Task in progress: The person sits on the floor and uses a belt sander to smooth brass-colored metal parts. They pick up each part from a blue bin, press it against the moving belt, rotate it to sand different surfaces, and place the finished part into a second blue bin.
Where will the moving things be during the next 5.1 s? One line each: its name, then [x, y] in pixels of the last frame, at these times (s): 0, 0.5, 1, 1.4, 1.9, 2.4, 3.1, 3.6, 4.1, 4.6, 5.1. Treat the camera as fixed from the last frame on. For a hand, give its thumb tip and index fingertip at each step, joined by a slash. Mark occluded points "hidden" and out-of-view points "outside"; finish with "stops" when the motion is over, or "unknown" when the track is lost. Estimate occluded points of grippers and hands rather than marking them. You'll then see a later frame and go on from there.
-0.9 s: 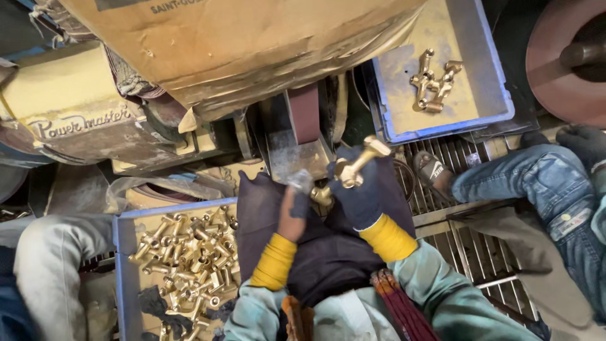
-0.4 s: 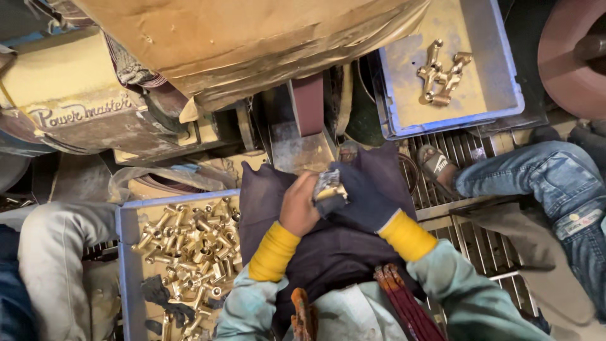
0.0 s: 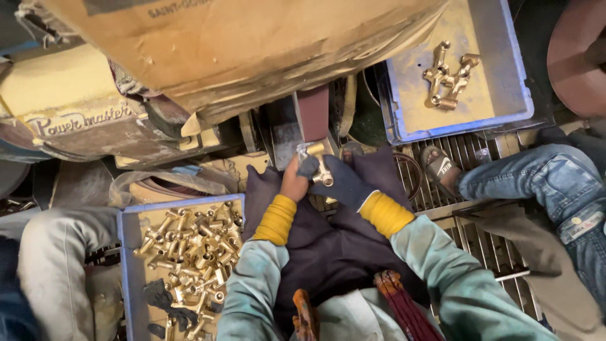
brass faucet body: [324, 177] [325, 175] [325, 177] [328, 164] [326, 178] [325, 163] [333, 209] [340, 221] [319, 179] [322, 158] [326, 177]
left hand: [310, 167]/[313, 152] [312, 166]/[315, 153] [314, 161]/[315, 155] [314, 160]/[315, 149] [315, 161]/[316, 151] [312, 157]/[316, 151] [311, 187]/[313, 174] [335, 206]/[330, 190] [307, 162]/[310, 157] [310, 148]/[313, 147] [315, 162]/[315, 155]
right hand: [313, 190]/[316, 166] [313, 185]/[312, 163] [312, 186]/[313, 167] [315, 168]/[309, 153] [315, 185]/[315, 165] [313, 168]/[309, 162] [336, 233]/[321, 209] [336, 235]/[333, 196] [310, 193]/[311, 164] [310, 160]/[307, 156] [316, 188]/[317, 164]

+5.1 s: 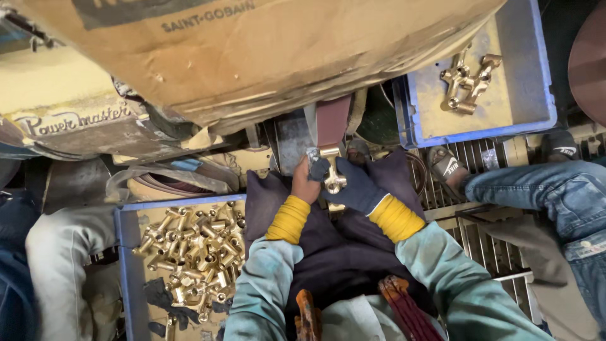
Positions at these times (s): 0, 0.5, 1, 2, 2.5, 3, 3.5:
brass faucet body: [334, 182] [336, 163] [338, 203] [359, 147] [351, 133] [354, 147] [361, 169]
left hand: [322, 166]/[323, 159] [322, 157]/[324, 148] [320, 184]/[321, 175] [332, 173]/[332, 160] [331, 162]/[333, 162] [325, 162]/[328, 163] [326, 185]/[328, 173]
right hand: [324, 194]/[325, 168] [327, 168]/[324, 162] [335, 223]/[331, 194] [357, 156]/[353, 142] [349, 133]/[346, 133] [339, 159]/[345, 152] [347, 192]/[347, 176]

